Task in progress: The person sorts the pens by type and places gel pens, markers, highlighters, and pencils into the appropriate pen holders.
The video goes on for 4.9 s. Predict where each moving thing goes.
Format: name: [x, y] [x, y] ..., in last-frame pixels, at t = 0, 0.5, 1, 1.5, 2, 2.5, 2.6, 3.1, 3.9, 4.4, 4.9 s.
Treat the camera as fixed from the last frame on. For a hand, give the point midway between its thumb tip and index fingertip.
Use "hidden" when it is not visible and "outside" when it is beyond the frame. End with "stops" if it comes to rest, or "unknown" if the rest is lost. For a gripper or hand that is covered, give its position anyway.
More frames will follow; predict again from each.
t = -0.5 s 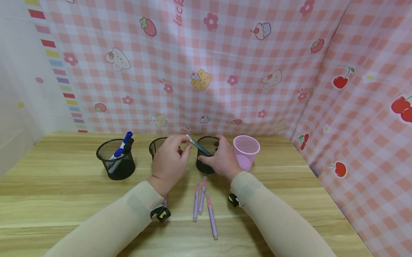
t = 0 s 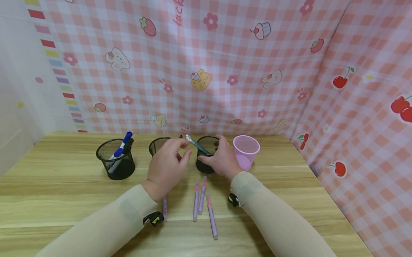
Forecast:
left hand: [190, 147] [185, 159] [174, 176] [167, 186] [165, 187] [166, 186] [167, 187] [166, 188] [165, 186] [165, 185] [174, 177]
right hand: [206, 145] [206, 145] [207, 145] [217, 135] [235, 138] [238, 145] stops

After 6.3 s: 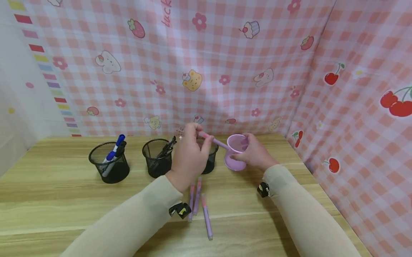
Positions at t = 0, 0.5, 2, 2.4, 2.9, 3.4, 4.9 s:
purple highlighter with pink tip: [214, 141] [228, 144] [236, 149] [237, 150] hidden hidden hidden
purple highlighter with pink tip: [191, 198] [191, 198] [191, 198] [191, 198] [191, 198] [191, 198] [184, 204]
left hand: [207, 133] [219, 134] [229, 141] [228, 142] [226, 146] [210, 160] [188, 191]

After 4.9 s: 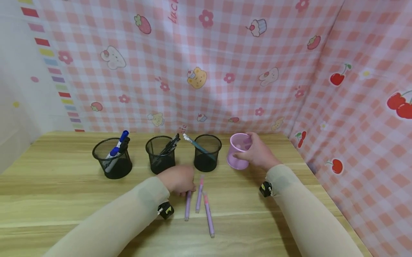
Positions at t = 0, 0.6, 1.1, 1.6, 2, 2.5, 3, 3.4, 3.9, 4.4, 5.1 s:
purple highlighter with pink tip: [189, 201] [189, 201] [188, 201] [187, 201] [187, 201] [187, 193] [197, 182] [202, 164] [208, 150] [215, 139] [227, 138]
left hand: [191, 189] [190, 189] [191, 188] [189, 187] [190, 183] [192, 173] [201, 160] [201, 148] [202, 139] [207, 130] [219, 129]

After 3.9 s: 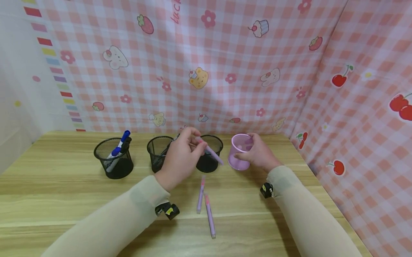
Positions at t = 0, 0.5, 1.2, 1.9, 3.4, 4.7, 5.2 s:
purple highlighter with pink tip: [210, 151] [217, 139] [229, 138] [236, 145] hidden hidden hidden
purple highlighter with pink tip: [201, 195] [201, 195] [201, 195] [201, 195] [201, 195] [199, 198] [188, 198]
left hand: [204, 139] [209, 131] [220, 130] [226, 133] [227, 145] [201, 183] [199, 181]

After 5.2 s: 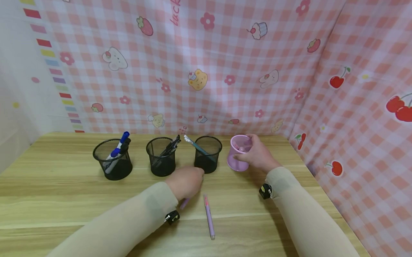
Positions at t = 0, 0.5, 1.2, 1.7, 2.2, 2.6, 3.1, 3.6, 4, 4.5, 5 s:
purple highlighter with pink tip: [187, 199] [186, 201] [186, 202] [185, 202] [183, 202] [201, 179] [218, 149] [225, 149] [230, 141] [234, 144] [237, 146]
left hand: [199, 182] [198, 181] [198, 182] [198, 182] [202, 178] [208, 169] [221, 147] [222, 134] [222, 130] [224, 134] [226, 137]

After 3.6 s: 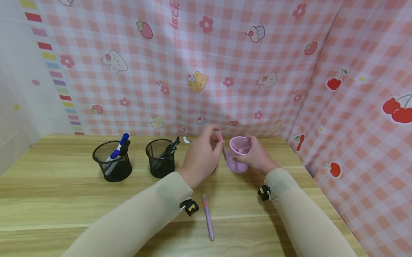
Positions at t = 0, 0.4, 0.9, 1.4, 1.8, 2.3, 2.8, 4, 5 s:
purple highlighter with pink tip: [223, 150] [227, 142] [231, 145] [234, 148] [237, 150] hidden hidden hidden hidden
left hand: [221, 135] [221, 132] [223, 135] [225, 139] [227, 140] [228, 144] [228, 167] [206, 201] [207, 198]

